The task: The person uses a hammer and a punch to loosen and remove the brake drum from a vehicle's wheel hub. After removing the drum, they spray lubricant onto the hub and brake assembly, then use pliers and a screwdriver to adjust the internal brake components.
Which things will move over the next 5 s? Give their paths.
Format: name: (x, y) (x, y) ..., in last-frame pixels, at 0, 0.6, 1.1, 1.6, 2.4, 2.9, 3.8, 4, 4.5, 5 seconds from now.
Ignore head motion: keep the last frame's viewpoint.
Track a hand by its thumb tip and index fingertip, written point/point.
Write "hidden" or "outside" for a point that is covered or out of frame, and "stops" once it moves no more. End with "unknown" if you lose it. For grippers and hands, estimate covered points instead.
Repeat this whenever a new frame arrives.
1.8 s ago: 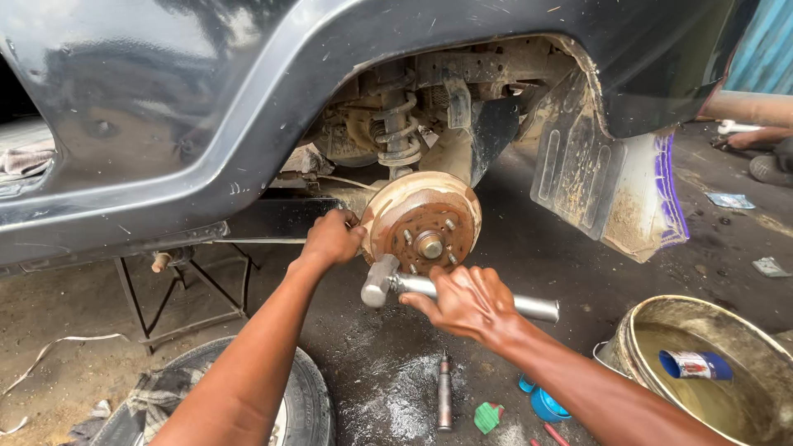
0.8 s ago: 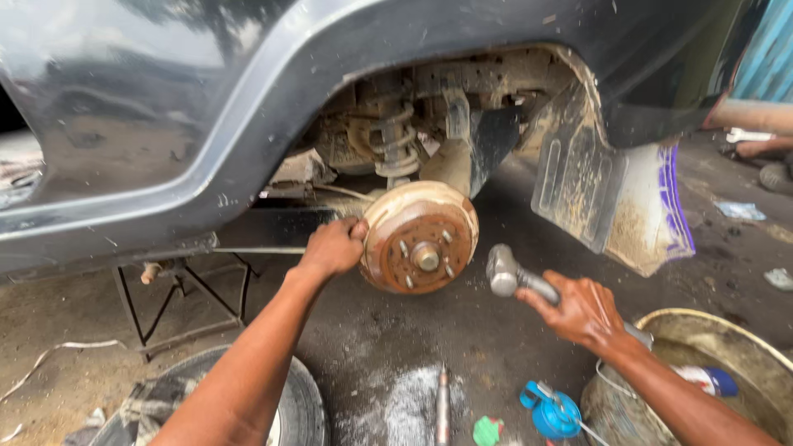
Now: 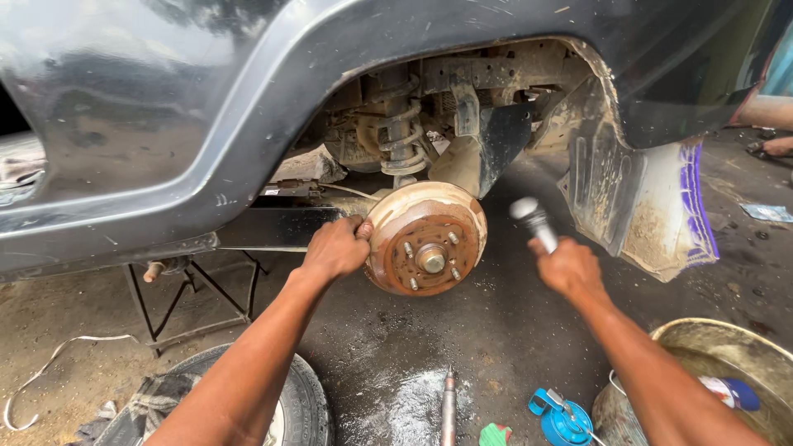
steel hammer with metal handle: (549, 245) (536, 251) (553, 266) (552, 264) (538, 273) (542, 280) (573, 297) (577, 313) (528, 390) outside
rusty brake drum: (425, 239) (425, 239) (422, 241) (423, 237) (424, 238) (424, 241) (501, 414) (501, 414) (501, 414) (495, 399)
left hand: (366, 226)/(363, 227) (368, 226)/(365, 225) (364, 227)/(362, 223) (366, 224)/(364, 222) (374, 215)/(366, 230) (376, 218)/(362, 221) (428, 318)/(396, 302) (424, 352)/(393, 338) (397, 366)/(377, 352) (399, 358)/(384, 347)
right hand: (532, 240)/(554, 252) (530, 259)/(548, 253) (550, 282)/(555, 261) (541, 266)/(557, 261) (536, 291)/(547, 274) (543, 296)/(547, 287) (563, 292)/(569, 291) (546, 294)/(563, 298) (515, 407)/(512, 388) (487, 442)/(504, 417)

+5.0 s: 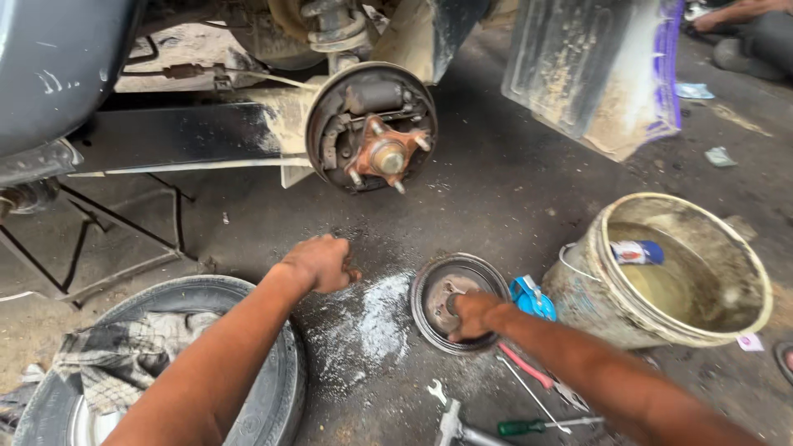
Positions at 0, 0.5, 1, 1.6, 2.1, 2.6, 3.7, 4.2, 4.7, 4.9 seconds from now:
rusty brake drum: (460, 304) (459, 293) (391, 300) (386, 306) stops
grey checked rag: (130, 354) (130, 354) (130, 354) (130, 354) (130, 354) (166, 343) (360, 256) (328, 276) (286, 312) (195, 297)
left hand: (359, 276)/(342, 267) (343, 273)/(325, 267) (338, 278)/(326, 256) (339, 303)/(331, 285) (268, 311)/(252, 301) (203, 357)/(178, 317) (325, 218)/(337, 223) (298, 226)/(308, 235) (312, 252)/(313, 262) (213, 297)/(218, 296)
right hand: (451, 342)/(466, 319) (415, 312)/(421, 310) (410, 344)/(412, 337) (432, 308)/(425, 312) (388, 264)/(389, 258) (372, 288)/(371, 279) (332, 246)/(337, 245) (327, 270)/(330, 257) (311, 282)/(320, 248) (340, 279)/(354, 268)

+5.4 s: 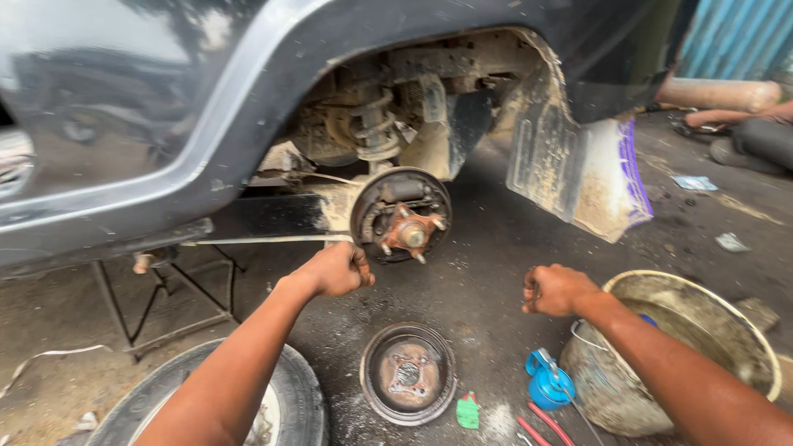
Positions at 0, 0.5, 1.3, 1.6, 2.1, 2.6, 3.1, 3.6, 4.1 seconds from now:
grey checked rag: (223, 375) (194, 407) stops
red-handled pliers: (543, 427) (543, 427) outside (503, 383) (439, 347) (460, 324) (480, 271) (474, 238) (474, 240)
left hand: (370, 284)/(359, 280) (410, 320)/(396, 317) (419, 371)/(414, 360) (427, 369)/(416, 351) (425, 351)/(439, 317) (431, 300)/(422, 280) (363, 246)/(354, 250) (367, 217)/(353, 218) (368, 224)/(351, 226)
right hand: (527, 311)/(532, 297) (593, 311)/(603, 298) (522, 426)/(512, 410) (507, 370)/(494, 369) (468, 355)/(467, 354) (483, 357)/(457, 345) (488, 289)/(467, 279) (476, 249)/(460, 253) (480, 254)/(488, 244)

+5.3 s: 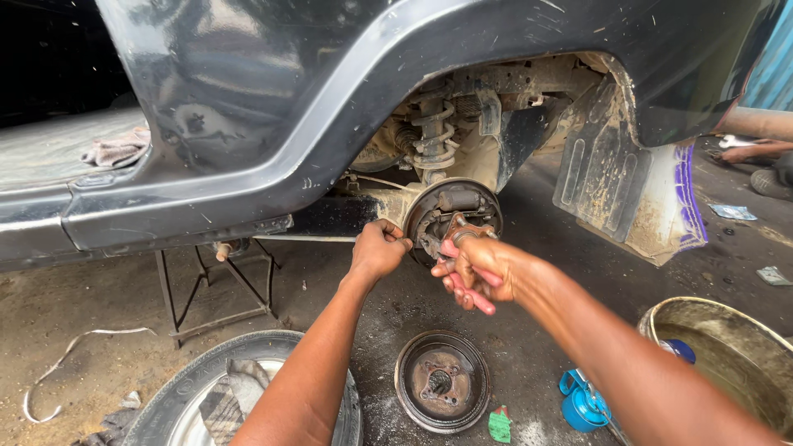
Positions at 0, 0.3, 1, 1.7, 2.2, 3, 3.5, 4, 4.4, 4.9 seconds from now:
red-handled pliers: (461, 263) (445, 267) (452, 295) (488, 330) (499, 325) (488, 328) (493, 329) (498, 325) (489, 326) (492, 327)
left hand: (408, 245)/(397, 240) (381, 236)/(388, 230) (403, 257)/(403, 243) (413, 254)/(411, 247) (423, 247)/(416, 249) (423, 247)/(415, 241) (412, 252)/(411, 252) (417, 258)/(418, 239) (421, 240)/(413, 238) (441, 316)/(432, 299)
right hand: (443, 264)/(441, 271) (453, 281)/(432, 262) (465, 306)/(473, 319) (493, 339)/(498, 335) (524, 327)/(515, 324) (500, 327)/(501, 327) (520, 329)/(510, 331) stops

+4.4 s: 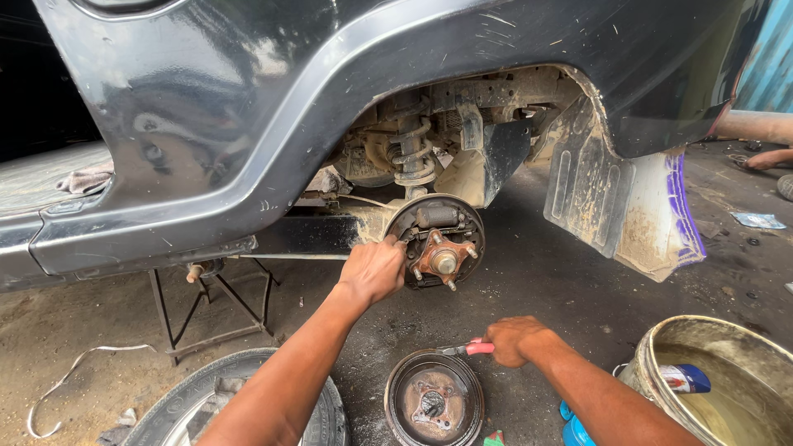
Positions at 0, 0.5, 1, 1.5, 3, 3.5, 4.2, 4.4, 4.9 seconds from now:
red-handled pliers: (471, 348) (473, 351) (486, 340) (497, 350) (471, 367) (467, 378) (458, 398) stops
green-handled screwdriver: hidden hidden hidden hidden outside outside outside (491, 406) (465, 339)
left hand: (397, 260)/(390, 258) (417, 338)/(410, 320) (392, 245)/(369, 263) (399, 257)/(377, 273) (432, 401)/(437, 383) (429, 412)/(431, 400) (412, 400)/(418, 389) (428, 385)/(427, 363) (462, 336)/(454, 336)
right hand: (496, 350)/(492, 352) (498, 351)/(495, 352) (520, 344)/(498, 346) (530, 355)/(511, 358) (497, 382)/(492, 365) outside outside (489, 385)/(492, 388) (461, 315)/(473, 322)

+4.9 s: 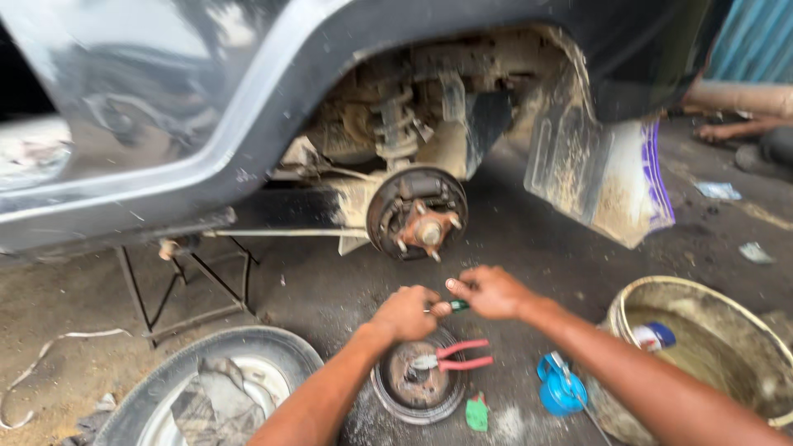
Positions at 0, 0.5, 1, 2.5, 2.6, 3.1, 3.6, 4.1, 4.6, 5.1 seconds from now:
green-handled screwdriver: (451, 306) (553, 230) (402, 243) (417, 252) (417, 250) (418, 253) (417, 253) (434, 244) (409, 247) (394, 249)
left hand: (448, 305)/(440, 306) (333, 229)/(335, 233) (373, 218)/(366, 218) (370, 208)/(376, 213) (351, 202)/(368, 210) (341, 214)/(358, 221) (338, 220)/(356, 227) (380, 200)/(397, 205) (347, 201)/(366, 210) (354, 197)/(360, 205)
right hand: (447, 285)/(459, 293) (538, 211)/(555, 242) (428, 288)/(438, 286) (434, 278)/(443, 282) (437, 279)/(446, 282) (432, 275)/(432, 274) (432, 273)/(431, 262) (446, 271)/(443, 257) (422, 271)/(428, 246) (398, 265)/(400, 243)

